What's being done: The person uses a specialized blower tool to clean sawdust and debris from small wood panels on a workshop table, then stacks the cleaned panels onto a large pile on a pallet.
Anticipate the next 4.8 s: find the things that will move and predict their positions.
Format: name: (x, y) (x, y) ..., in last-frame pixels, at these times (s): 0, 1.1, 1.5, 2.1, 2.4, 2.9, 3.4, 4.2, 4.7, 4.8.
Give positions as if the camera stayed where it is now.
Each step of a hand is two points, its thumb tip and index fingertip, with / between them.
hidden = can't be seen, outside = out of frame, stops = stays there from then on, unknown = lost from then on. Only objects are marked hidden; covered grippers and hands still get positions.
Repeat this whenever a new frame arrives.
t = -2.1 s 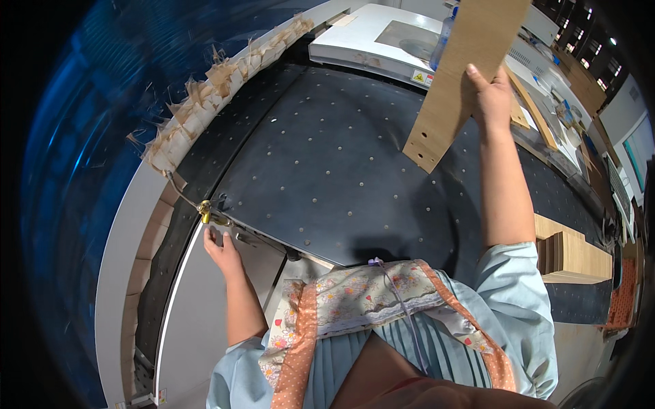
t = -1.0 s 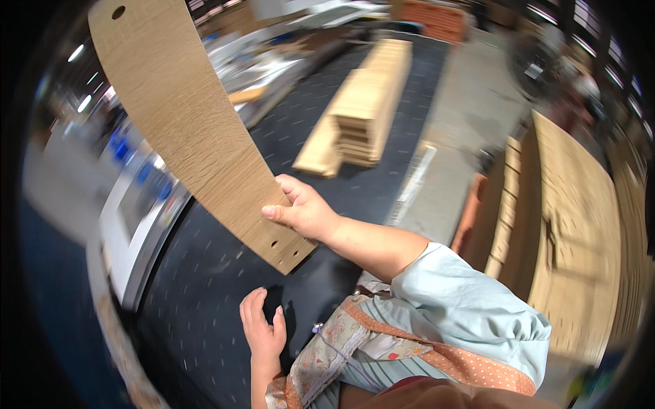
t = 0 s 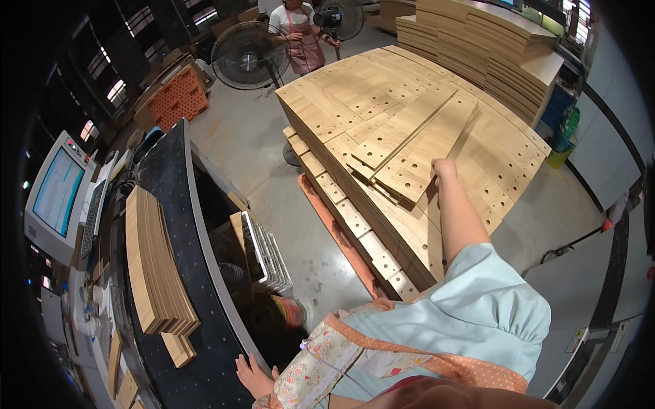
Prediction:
drilled wood panel: (450, 153) (420, 148) stops
left hand: (269, 369)/(249, 354) outside outside outside outside (273, 408)/(250, 407) outside outside outside outside
right hand: (433, 158)/(437, 159) (251, 315)/(236, 309) (233, 366)/(221, 361) (233, 372)/(225, 367) (235, 372)/(230, 369) (237, 370)/(232, 369) (235, 369)/(231, 369) (242, 371)/(237, 373) stops

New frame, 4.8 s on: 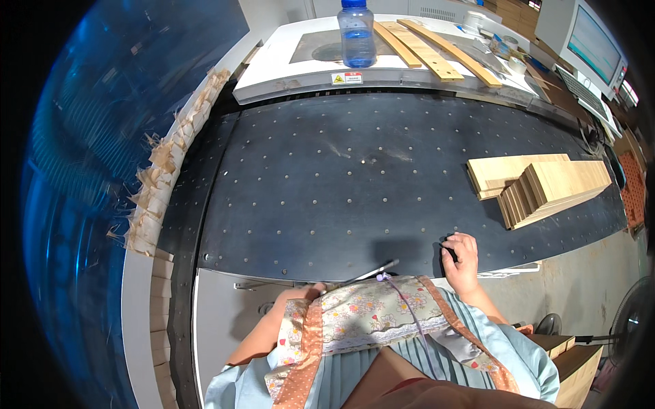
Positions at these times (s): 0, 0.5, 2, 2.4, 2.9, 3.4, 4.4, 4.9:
yellow air blow gun: (325, 288) (197, 283) hidden hidden hidden hidden hidden hidden
plain wood panel: (509, 169) (509, 169) (498, 172) (501, 178) (474, 179) (471, 184) (414, 177) (421, 177)
plain wood panel: hidden hidden (481, 185) (484, 190) (462, 186) (460, 193) (483, 188) (483, 188)
left hand: (313, 294)/(313, 287) (203, 289)/(191, 285) (471, 199)/(477, 159) (472, 193)/(479, 165) (403, 198)/(414, 167) (396, 203)/(400, 173) (301, 207)/(309, 171) (316, 210)/(315, 176)
right hand: (444, 252)/(445, 245) (445, 251)/(445, 245) (463, 237)/(468, 231) (465, 237)/(469, 234) (464, 238)/(467, 234) (461, 239)/(463, 237) (456, 237)/(457, 234) (457, 235)/(459, 234)

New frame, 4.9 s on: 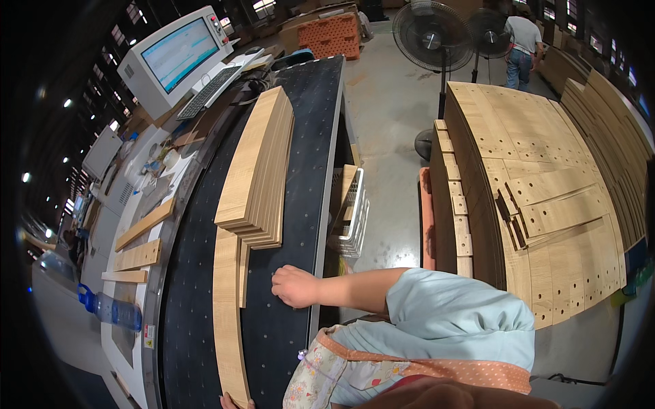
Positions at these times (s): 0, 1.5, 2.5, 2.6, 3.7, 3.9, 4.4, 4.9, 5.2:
right hand: (282, 296)/(280, 294) (282, 295)/(281, 293) (284, 294)/(283, 292) (285, 294)/(284, 291) (286, 292)/(282, 290) (287, 288)/(283, 286) (287, 267)/(279, 254) (281, 239)/(278, 200) (275, 240)/(278, 198)

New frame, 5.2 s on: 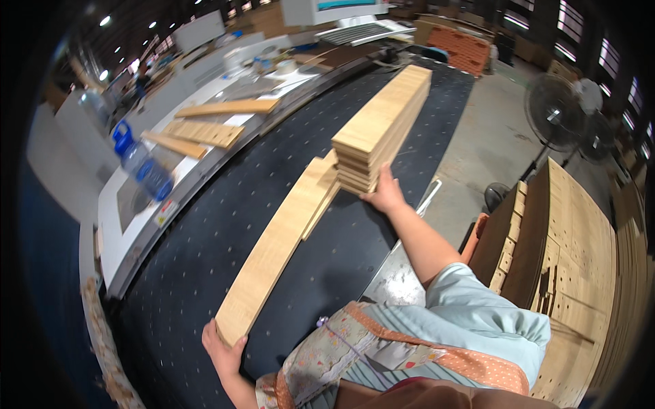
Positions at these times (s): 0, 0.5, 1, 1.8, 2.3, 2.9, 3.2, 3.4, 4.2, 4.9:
plain wood panel: (276, 245) (270, 243) (270, 241) (271, 244) (267, 247) (269, 243) (268, 241) (266, 242) (261, 257) (268, 258)
left hand: (244, 341)/(212, 321) (239, 335)/(208, 319) (244, 333)/(212, 316) (244, 329)/(213, 315) (246, 329)/(215, 316) (243, 332)/(209, 317) (243, 327)/(211, 315) (242, 322)/(211, 314) (229, 313)/(199, 304) (176, 245)/(164, 248)
right hand: (361, 195)/(386, 161) (354, 181)/(378, 149) (355, 186)/(369, 163) (345, 224)/(344, 204) (345, 224)/(344, 210) (339, 225)/(339, 215) (335, 229)/(335, 217) (336, 230)/(335, 217) (290, 268)/(264, 238) (291, 273)/(250, 253)

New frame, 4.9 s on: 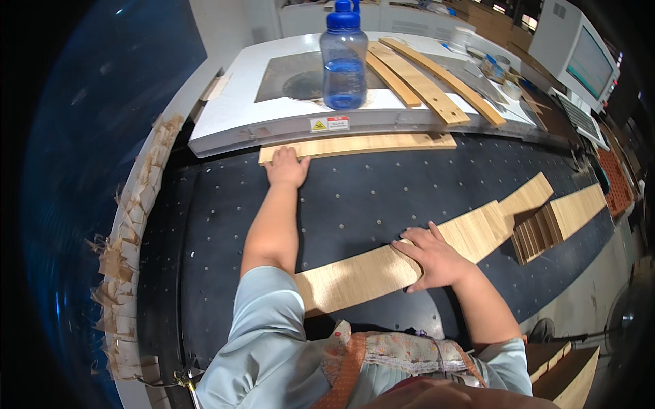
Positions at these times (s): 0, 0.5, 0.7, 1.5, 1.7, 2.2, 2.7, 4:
plain wood panel: (407, 261) (368, 233) (341, 202) (311, 187) (304, 178) (270, 153) (277, 152) (282, 147)
drilled wood panel: (358, 144) (316, 251) (294, 286) (300, 287) stops
left hand: (307, 157)/(290, 149) (223, 286)/(215, 277) (234, 328)/(217, 312) (347, 199)/(342, 181) (333, 185)/(329, 177) (278, 153)/(279, 153) (268, 156)/(265, 154) (264, 151)/(262, 148)
right hand: (413, 289)/(396, 243) (395, 256)/(370, 212) (355, 227)/(334, 186) (464, 315)/(478, 296) (466, 317)/(478, 301) (471, 320)/(481, 305) (462, 318)/(475, 305) (456, 316)/(469, 306)

